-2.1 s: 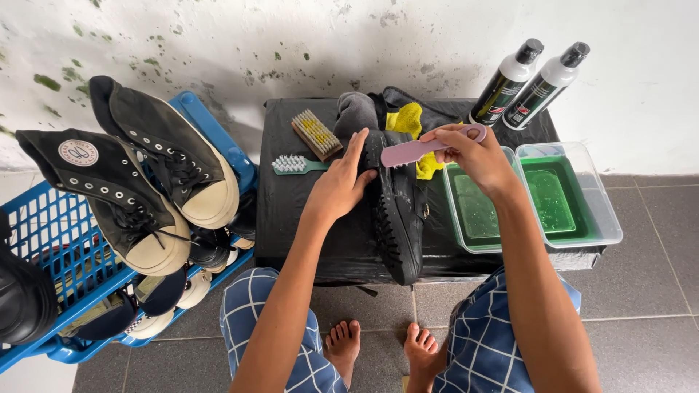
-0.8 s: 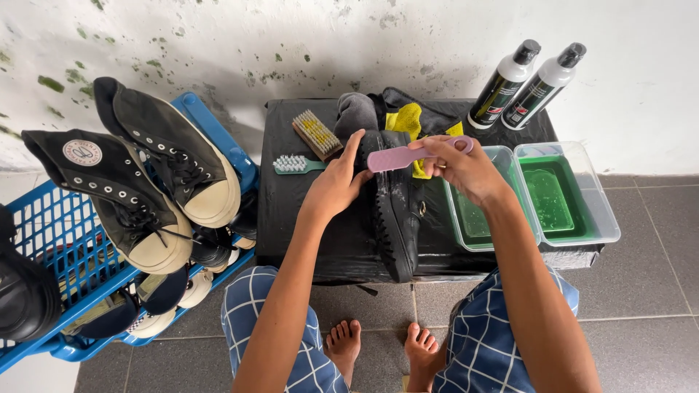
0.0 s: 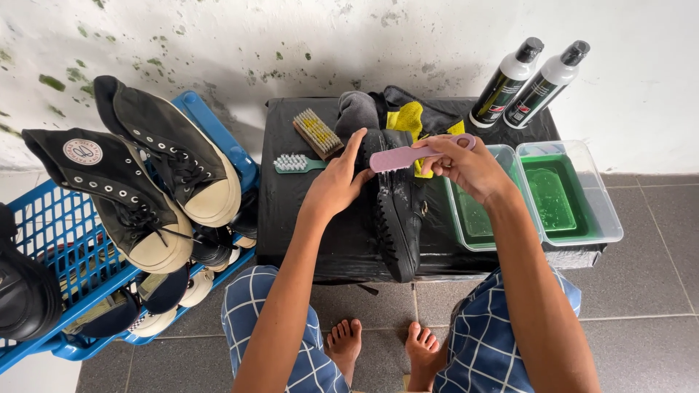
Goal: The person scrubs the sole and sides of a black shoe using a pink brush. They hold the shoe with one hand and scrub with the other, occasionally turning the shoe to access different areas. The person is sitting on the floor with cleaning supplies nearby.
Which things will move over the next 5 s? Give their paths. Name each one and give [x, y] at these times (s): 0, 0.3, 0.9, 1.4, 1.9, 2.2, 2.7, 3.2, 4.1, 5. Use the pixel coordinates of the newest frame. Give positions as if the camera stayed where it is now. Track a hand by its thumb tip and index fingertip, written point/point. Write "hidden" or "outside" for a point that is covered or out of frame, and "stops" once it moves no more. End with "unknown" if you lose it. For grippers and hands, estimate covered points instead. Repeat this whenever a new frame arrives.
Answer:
pink scrub brush: [419, 153] [422, 155] [418, 166] [425, 147] [418, 166] [428, 165] [418, 165] [422, 175] [400, 131] [392, 155]
right hand: [431, 139]/[417, 147] [434, 138]/[416, 147] [424, 152]/[412, 160] [436, 139]/[427, 139] [422, 156]/[410, 157] [433, 156]/[423, 160] [413, 168]/[411, 161] [443, 188]/[423, 167] [403, 139]/[392, 121] [399, 160]/[386, 149]

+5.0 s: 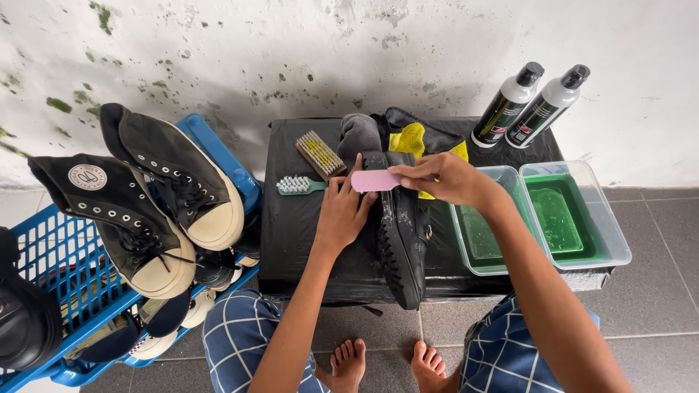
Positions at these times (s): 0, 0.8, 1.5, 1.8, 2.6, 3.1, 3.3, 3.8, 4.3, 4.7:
pink scrub brush: [398, 179] [400, 181] [404, 164] [417, 169] [426, 175] [425, 190] [423, 172] [418, 177] [421, 204] [413, 178]
right hand: [404, 184]/[392, 173] [407, 187]/[395, 177] [409, 172]/[398, 157] [424, 174]/[413, 162] [430, 185]/[422, 172] [434, 195]/[429, 190] [425, 182]/[420, 169] [428, 182]/[419, 172] [428, 210]/[423, 210] [421, 184]/[417, 171]

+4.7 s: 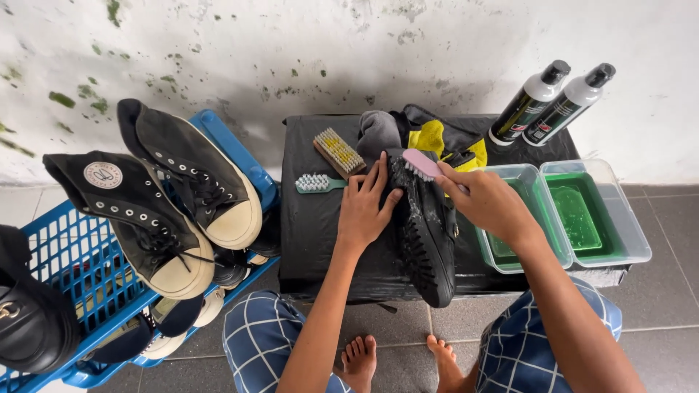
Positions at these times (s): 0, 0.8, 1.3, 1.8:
pink scrub brush: [438, 175] [444, 182] [451, 186] [441, 176]
right hand: [447, 181]/[441, 167] [447, 191]/[440, 181] [457, 196]/[447, 184] [446, 188]/[439, 170]

